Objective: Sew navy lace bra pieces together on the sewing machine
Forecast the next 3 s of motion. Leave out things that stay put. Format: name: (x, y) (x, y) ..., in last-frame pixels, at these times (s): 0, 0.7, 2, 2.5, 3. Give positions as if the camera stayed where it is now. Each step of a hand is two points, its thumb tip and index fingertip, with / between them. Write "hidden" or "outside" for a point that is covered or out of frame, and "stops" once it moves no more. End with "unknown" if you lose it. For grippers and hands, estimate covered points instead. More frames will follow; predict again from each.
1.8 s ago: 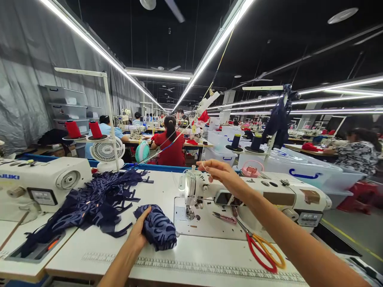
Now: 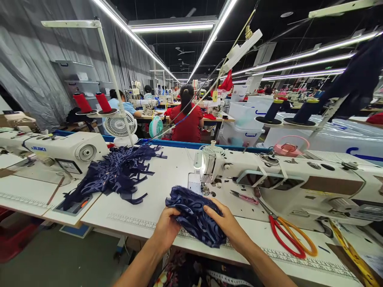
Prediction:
stack of navy lace cup pieces: (196, 215) (198, 219) (185, 208) (181, 213) (175, 204)
left hand: (180, 211)/(178, 206) (174, 209)/(173, 200) (178, 201)/(175, 201) (178, 202)/(177, 199) (162, 197)/(173, 195)
right hand: (204, 205)/(200, 196) (206, 206)/(203, 207) (195, 195)/(190, 191) (191, 227)/(186, 196) (193, 201)/(189, 195)

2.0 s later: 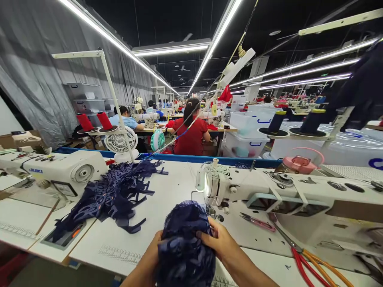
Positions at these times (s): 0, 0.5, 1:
stack of navy lace cup pieces: (186, 243) (182, 250) (175, 236)
left hand: (178, 233)/(175, 231) (178, 235)/(178, 229) (161, 227)/(173, 223)
right hand: (198, 230)/(192, 220) (194, 273)/(187, 226) (195, 236)/(191, 224)

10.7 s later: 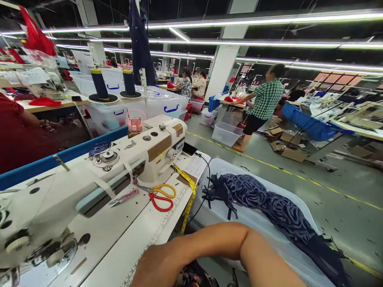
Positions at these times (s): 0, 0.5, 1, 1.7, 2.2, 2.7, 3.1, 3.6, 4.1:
right hand: outside outside outside outside outside outside outside outside (60, 267)/(54, 276)

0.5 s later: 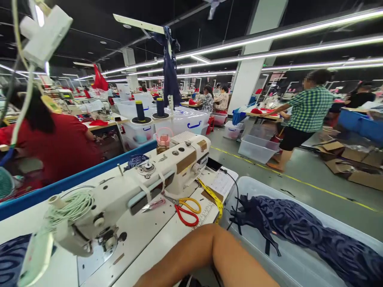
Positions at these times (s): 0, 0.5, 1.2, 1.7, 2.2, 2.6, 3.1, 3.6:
right hand: outside outside outside outside outside outside (102, 283)/outside (107, 255)/(102, 262)

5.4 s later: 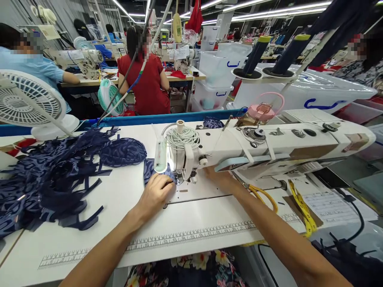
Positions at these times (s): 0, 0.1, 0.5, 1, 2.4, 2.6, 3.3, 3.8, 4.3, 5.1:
small navy fabric strip: hidden (181, 189) (182, 194) (182, 198) hidden hidden hidden hidden hidden hidden
left hand: (167, 187)/(177, 186) (174, 190)/(179, 185) (180, 196)/(179, 201) (181, 194)/(178, 201) (173, 178)/(173, 183) (172, 179)/(172, 183) (171, 179)/(171, 185) (169, 185)/(175, 185) stops

